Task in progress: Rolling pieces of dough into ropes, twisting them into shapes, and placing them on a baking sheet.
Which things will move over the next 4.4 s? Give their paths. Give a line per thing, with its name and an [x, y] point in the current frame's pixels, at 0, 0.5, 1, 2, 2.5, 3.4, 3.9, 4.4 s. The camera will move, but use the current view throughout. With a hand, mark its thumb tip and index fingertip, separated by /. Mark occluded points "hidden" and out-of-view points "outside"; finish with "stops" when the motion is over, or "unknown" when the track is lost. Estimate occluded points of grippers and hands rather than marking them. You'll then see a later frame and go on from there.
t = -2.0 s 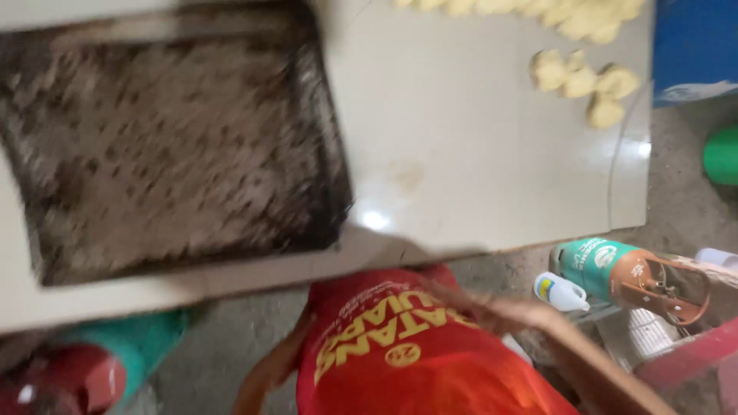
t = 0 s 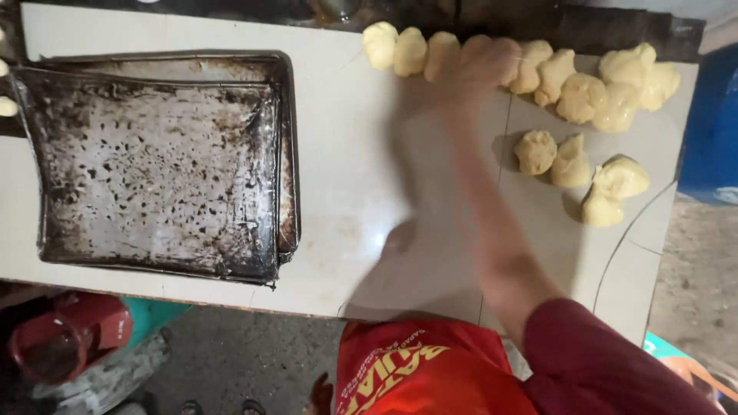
round yellow dough piece: [570, 163] [570, 163] [570, 163] [564, 164] [525, 146] stops
yellow dough piece: [622, 178] [622, 178] [622, 178] [622, 178] [622, 178] [466, 207] [513, 206] [564, 206]
yellow dough piece: [602, 209] [602, 209] [602, 209] [602, 209] [599, 190] [490, 210] [569, 216] [653, 222]
right hand: [478, 103]/[476, 89] [567, 103]/[568, 77] [512, 142]/[527, 121] [582, 186]/[588, 173] [590, 211]/[614, 195] [494, 220]/[474, 194] outside [627, 214]/[666, 210]

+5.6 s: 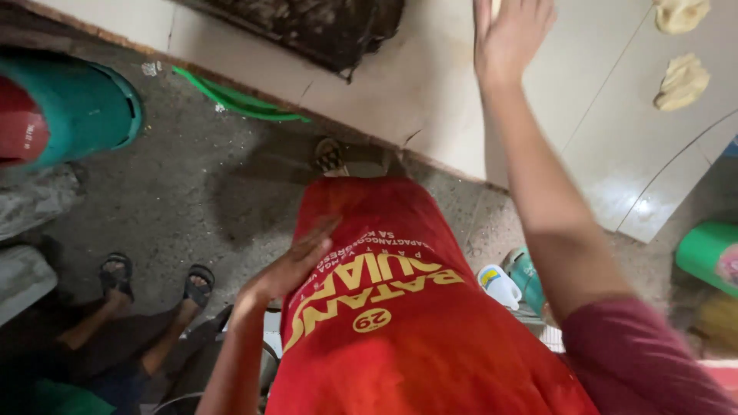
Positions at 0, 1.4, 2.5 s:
yellow dough piece: hidden [527, 60] [495, 109]
left hand: [339, 235]/[346, 223] [543, 50]/[549, 12] [515, 78]/[533, 39]

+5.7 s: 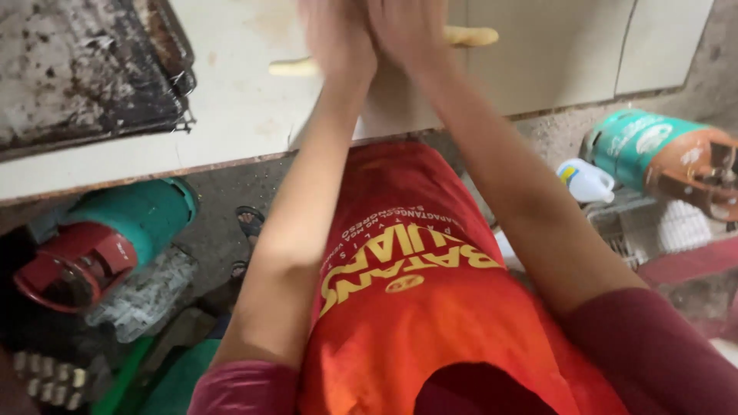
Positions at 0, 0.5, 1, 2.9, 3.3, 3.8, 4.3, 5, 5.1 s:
yellow dough piece: [384, 52] [398, 24] [393, 10] [391, 64] [404, 64] [411, 16] [416, 89] [440, 12] [444, 33]
left hand: [359, 6]/outside [304, 3]/outside outside unknown

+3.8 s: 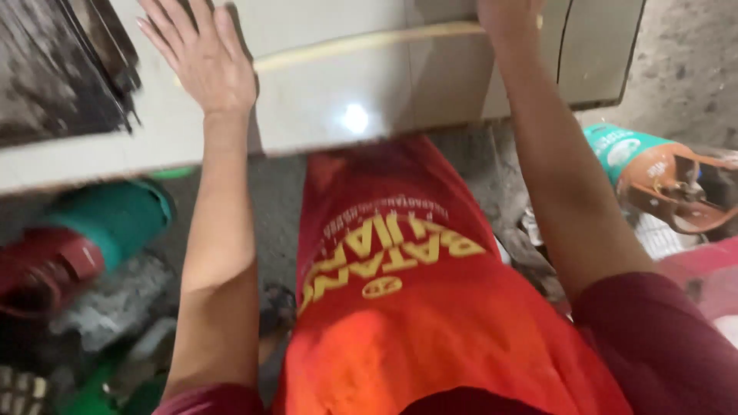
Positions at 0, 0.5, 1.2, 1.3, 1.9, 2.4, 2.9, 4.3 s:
yellow dough piece: [363, 40] [367, 108] [389, 38] [392, 57] [378, 96] [369, 75] [368, 95] [346, 45]
left hand: [237, 40]/[197, 3] [372, 124]/[365, 82] [223, 19]/outside [243, 64]/[189, 33] [254, 120]/[207, 96] [312, 84]/[271, 50] [253, 120]/[208, 93] [317, 104]/[293, 90]
right hand: [470, 12]/outside [369, 146]/[374, 80] unknown

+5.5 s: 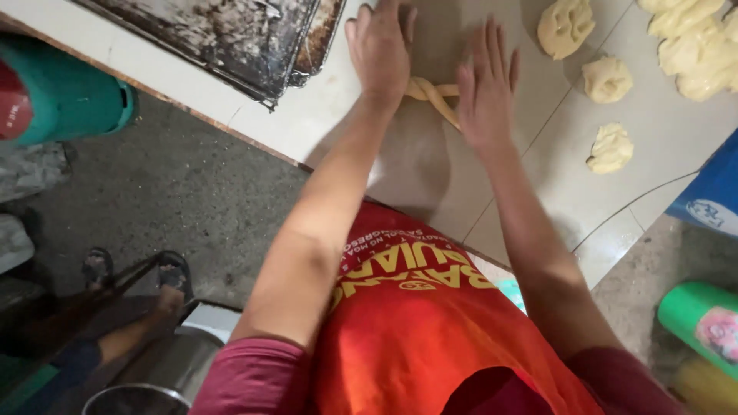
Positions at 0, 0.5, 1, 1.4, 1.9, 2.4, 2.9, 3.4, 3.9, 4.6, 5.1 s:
dimpled yellow dough piece: [565, 27] [565, 27] [565, 27] [565, 27] [565, 27] [565, 27] [565, 27] [565, 27] [565, 27] [563, 28] [463, 158]
yellow dough piece: [427, 91] [435, 75] [456, 35] [476, 46] [482, 45] [492, 54] [475, 43] outside outside hidden hidden
left hand: [410, 11]/[400, 8] [425, 83]/[416, 35] [446, 23]/outside [509, 60]/[506, 42] [526, 55]/[508, 55] [491, 36]/[520, 13] [435, 53]/[438, 14] outside outside outside [346, 180]/[343, 183]
right hand: [462, 70]/[478, 28] [426, 106]/[461, 58] [437, 75]/[484, 28] [513, 89]/[533, 76] [526, 62]/[528, 56] [519, 74]/[511, 58] [514, 47]/[528, 34] outside outside [556, 37]/[577, 27] [419, 218]/[461, 172]

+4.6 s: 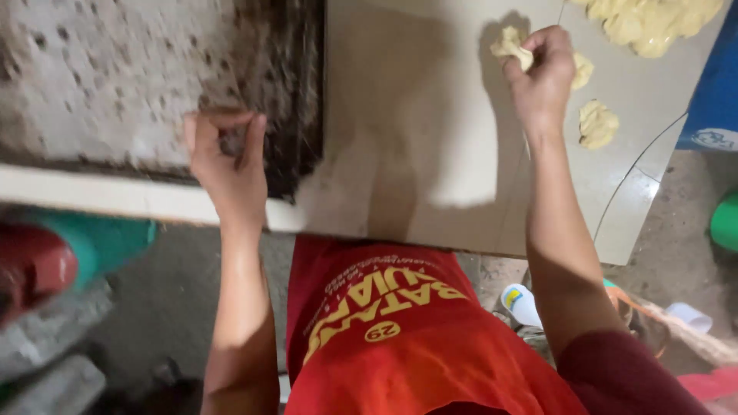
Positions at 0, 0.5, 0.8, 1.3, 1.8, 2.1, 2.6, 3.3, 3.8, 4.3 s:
dimpled yellow dough piece: [513, 48] [469, 183] [458, 92] [460, 205] [465, 140] [451, 198] [466, 189] [464, 179] [449, 153] [438, 183]
left hand: [255, 115]/[251, 122] [379, 247]/[378, 251] [386, 289]/[384, 289] [333, 353]/[328, 350] [414, 304]/[388, 272] [477, 207]/[448, 174] [458, 191]/[451, 160] [459, 217]/[450, 180] [418, 180]/[407, 146] [431, 151]/[416, 124]
right hand: [511, 62]/[526, 51] [451, 251]/[473, 199] [405, 116]/[442, 66] [443, 226]/[450, 203] [413, 141]/[453, 104] [437, 210]/[452, 166] [467, 216]/[475, 170] [481, 241]/[484, 198] [464, 181]/[478, 149] [440, 150]/[438, 130]

